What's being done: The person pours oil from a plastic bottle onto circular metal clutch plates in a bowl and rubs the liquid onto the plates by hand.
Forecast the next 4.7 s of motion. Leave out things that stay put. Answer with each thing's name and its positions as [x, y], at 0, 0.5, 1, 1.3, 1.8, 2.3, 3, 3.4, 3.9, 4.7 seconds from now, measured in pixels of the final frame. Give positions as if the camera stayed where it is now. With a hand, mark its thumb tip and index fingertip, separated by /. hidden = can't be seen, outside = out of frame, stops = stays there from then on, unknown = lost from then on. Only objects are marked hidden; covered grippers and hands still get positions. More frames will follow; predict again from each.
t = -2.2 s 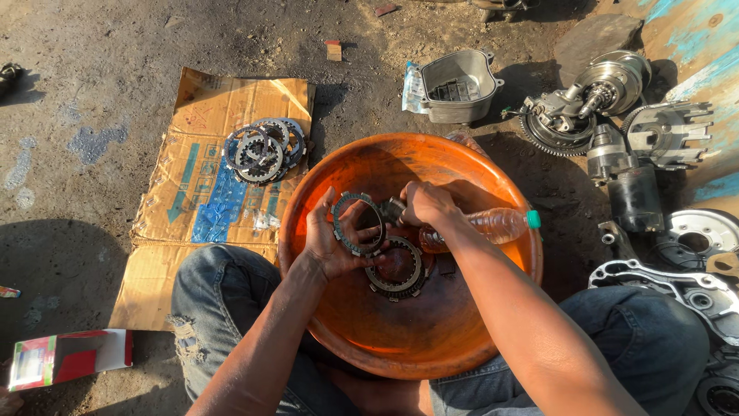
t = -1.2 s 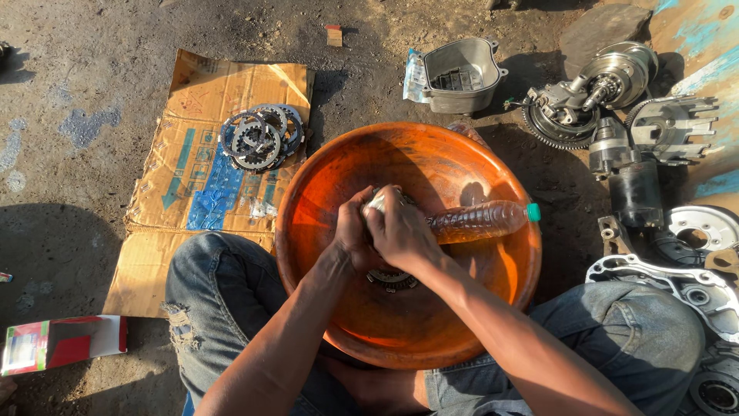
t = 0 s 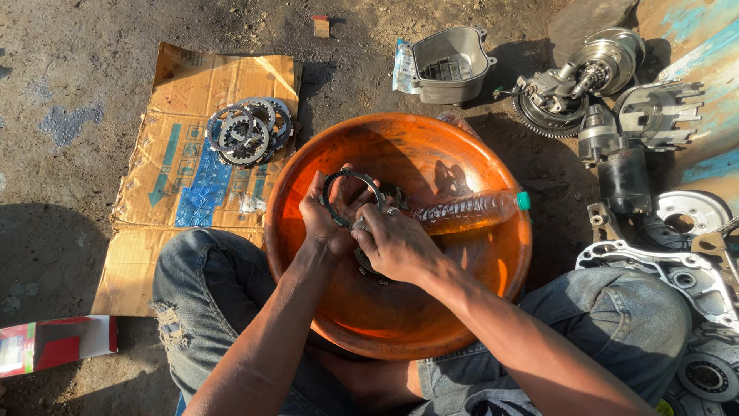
dark tabbed clutch friction plate: [352, 199] [362, 210] [375, 225] [374, 226] [345, 203] [370, 212] [347, 215] [362, 211] [367, 215] [350, 207]
small scrubbing brush: [364, 226] [395, 188] [388, 182] [381, 181] [395, 195] [389, 187] [381, 192] [368, 195] [362, 212] [376, 219]
left hand: [316, 172]/[352, 165] [327, 180]/[365, 174] [348, 184]/[387, 188] [353, 183]/[391, 188] [309, 181]/[347, 170] [350, 192]/[369, 196] [314, 175]/[356, 176] [331, 174]/[367, 175] [352, 176]/[380, 182] [315, 179]/[348, 172]
right hand: [362, 221]/[372, 211] [383, 193]/[393, 191] [385, 184]/[395, 175] [375, 182]/[380, 177] [383, 189]/[401, 177] [384, 184]/[390, 197] [390, 189]/[391, 185] [372, 200]/[380, 203] [363, 217]/[374, 206] [374, 228]/[381, 217]

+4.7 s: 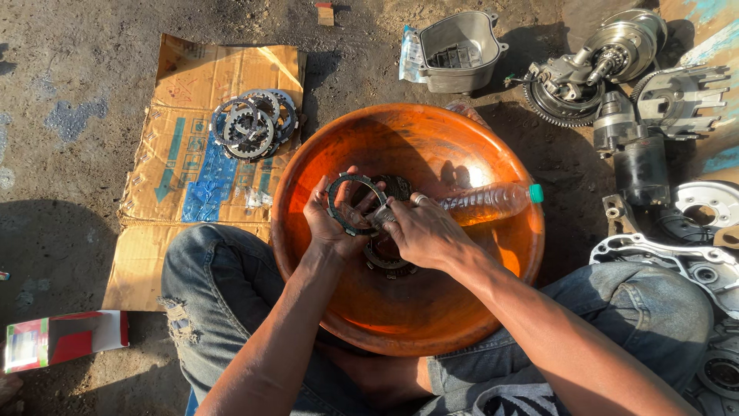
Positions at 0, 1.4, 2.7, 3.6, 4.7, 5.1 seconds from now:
dark tabbed clutch friction plate: [357, 203] [380, 220] [351, 198] [378, 215] stops
small scrubbing brush: [385, 216] [387, 183] [416, 260] [421, 250] stops
plastic oil bottle with green cap: [484, 203] [484, 203] [484, 203] [484, 143] [442, 156] [438, 152]
left hand: [322, 176]/[354, 168] [357, 178]/[389, 189] [313, 172]/[352, 161] [352, 181]/[390, 184] [358, 180]/[388, 191] [355, 180]/[388, 189]
right hand: [382, 225]/[388, 213] [385, 192]/[395, 187] [433, 244]/[428, 236] [466, 137]/[474, 127] [420, 167]/[434, 130] [411, 175]/[427, 131]

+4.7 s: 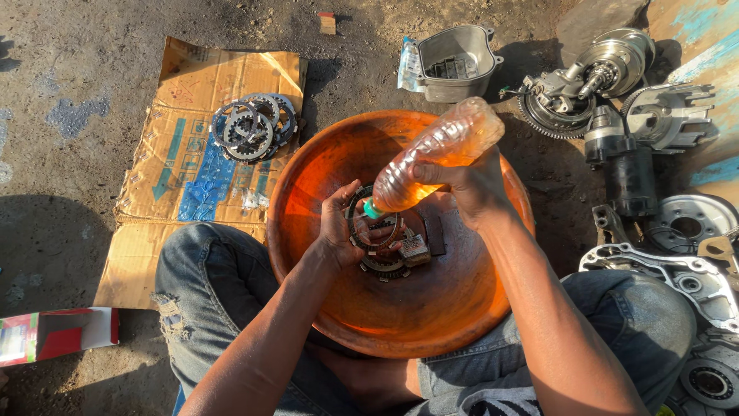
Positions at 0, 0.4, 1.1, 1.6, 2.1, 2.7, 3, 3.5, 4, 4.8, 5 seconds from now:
dark tabbed clutch friction plate: [374, 217] [373, 216] [356, 207] [356, 207] [362, 210] [382, 221] [391, 200] [378, 198] [380, 198] [364, 191] [363, 190]
plastic oil bottle with green cap: [436, 156] [432, 153] [429, 165] [439, 159] [453, 146] [455, 140] [495, 123] [456, 139] [448, 146] [427, 162] [442, 156]
left hand: [354, 181]/[384, 193] [351, 181]/[384, 191] [322, 186]/[359, 179] [319, 189]/[359, 179] [329, 185]/[370, 179] [356, 180]/[386, 192] [354, 177]/[370, 210] [345, 179]/[389, 201] [349, 180]/[391, 196] [328, 176]/[377, 187] [328, 176]/[377, 186]
right hand: [415, 167]/[429, 132] [406, 175]/[423, 133] [402, 194]/[419, 142] [414, 184]/[427, 149] [427, 164]/[441, 132] [432, 155]/[446, 125] [469, 132]/[482, 110] [432, 153]/[451, 118] [420, 164]/[444, 119] [402, 185]/[417, 153] [418, 172]/[430, 150]

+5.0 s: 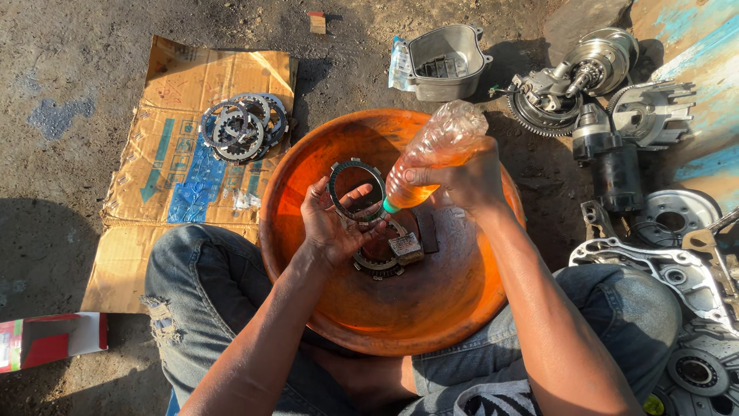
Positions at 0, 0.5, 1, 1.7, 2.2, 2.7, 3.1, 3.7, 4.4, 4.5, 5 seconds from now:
dark tabbed clutch friction plate: [357, 191] [373, 199] [378, 199] [364, 179] [370, 184] [332, 165] [229, 123] stops
toothed steel clutch plate: [378, 245] [378, 245] [378, 245] [378, 245] [378, 245] [378, 245] [378, 245] [378, 245] [382, 247] [382, 243] [338, 205]
small scrubbing brush: [405, 247] [405, 247] [405, 247] [405, 247] [405, 247] [405, 247] [405, 247] [405, 247] [404, 203] [406, 184] [375, 193]
plastic oil bottle with green cap: [434, 156] [457, 129] [447, 139] [465, 211] [468, 215] [468, 216] [463, 212] [469, 213] stops
left hand: [322, 177]/[370, 187] [337, 179]/[389, 193] [347, 182]/[390, 193] [353, 184]/[359, 178] [367, 194]/[366, 187] [343, 191]/[315, 145] [259, 132]/[203, 112] [376, 238]/[369, 198] [381, 285]/[392, 214] [379, 277]/[388, 211] [302, 182]/[342, 173]
right hand: [411, 173]/[422, 150] [429, 142]/[445, 122] [425, 147]/[435, 122] [465, 220]/[459, 209] [454, 227]/[451, 223] [425, 213]/[435, 191] [417, 220]/[423, 186] [424, 228]/[413, 216] [409, 224]/[414, 201] [405, 195]/[420, 176] [382, 198]/[382, 188]

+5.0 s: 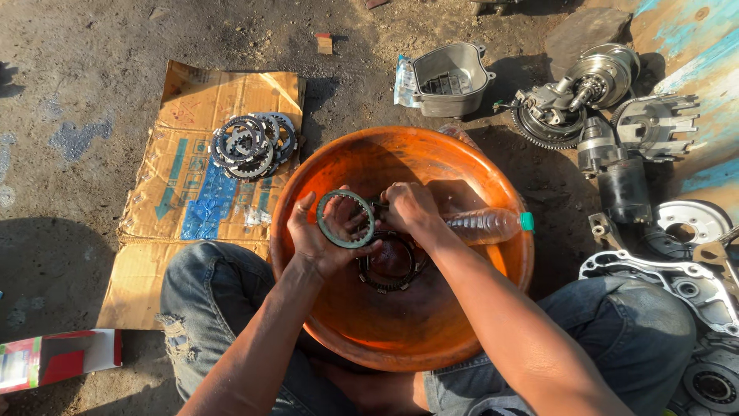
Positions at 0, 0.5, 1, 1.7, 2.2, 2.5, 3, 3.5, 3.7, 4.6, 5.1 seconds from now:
toothed steel clutch plate: [346, 218] [373, 232] [386, 237] [376, 229] [376, 228] [366, 222] [370, 222] [381, 225] [363, 218] [372, 224] [374, 231]
small scrubbing brush: [382, 206] [374, 214] [386, 196] [373, 206] [399, 205] [398, 218] [396, 223] [410, 200] [396, 218] [405, 203] [368, 212]
left hand: [311, 196]/[349, 187] [363, 202]/[385, 193] [365, 204]/[393, 199] [353, 192]/[395, 197] [355, 200]/[381, 193] [334, 195]/[362, 183] [337, 196]/[366, 184] [355, 196]/[384, 188] [331, 196]/[358, 183] [340, 199]/[370, 187] [352, 200]/[382, 195]
right hand: [389, 209]/[389, 200] [366, 224]/[383, 204] [371, 204]/[387, 190] [369, 213]/[388, 195] [396, 218]/[406, 197] [396, 231]/[405, 218] [388, 234]/[399, 223] [403, 204]/[422, 192] [384, 226]/[396, 223] [397, 209]/[415, 194] [361, 223]/[371, 202]

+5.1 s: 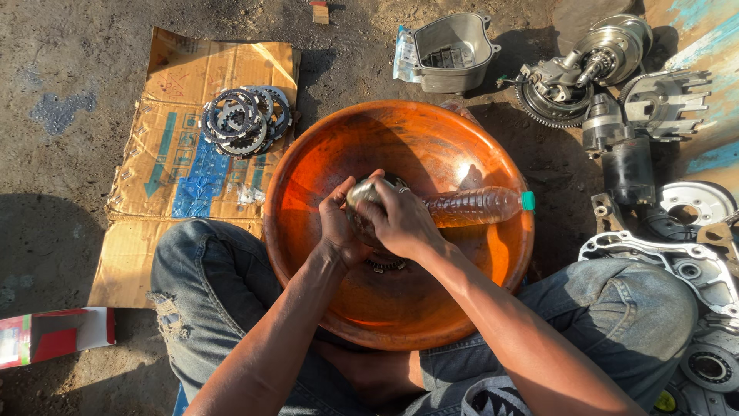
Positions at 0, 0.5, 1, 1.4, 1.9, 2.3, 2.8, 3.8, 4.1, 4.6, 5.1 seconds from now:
toothed steel clutch plate: [369, 213] [366, 204] [373, 211] [346, 197] [366, 205] [367, 211] [369, 217] [364, 207] [375, 214] [356, 206] [364, 210]
small scrubbing brush: [364, 193] [419, 179] [384, 175] [395, 171] [374, 194] [372, 177] [375, 179] [393, 196] [389, 183] [374, 223] [387, 197]
left hand: [348, 180]/[379, 175] [331, 179]/[361, 166] [347, 177]/[388, 198] [316, 172]/[361, 171] [337, 174]/[370, 166] [350, 179]/[381, 179] [349, 179]/[383, 181] [329, 180]/[365, 170] [351, 176]/[382, 183] [324, 179]/[359, 168] [336, 180]/[370, 171]
right hand: [356, 204]/[367, 182] [413, 178]/[418, 184] [380, 171]/[377, 180] [401, 174]/[405, 164] [373, 205]/[386, 204] [365, 183]/[381, 184] [365, 186]/[377, 186] [400, 206]/[408, 196] [391, 191]/[403, 179] [372, 230]/[383, 213] [390, 212]/[398, 197]

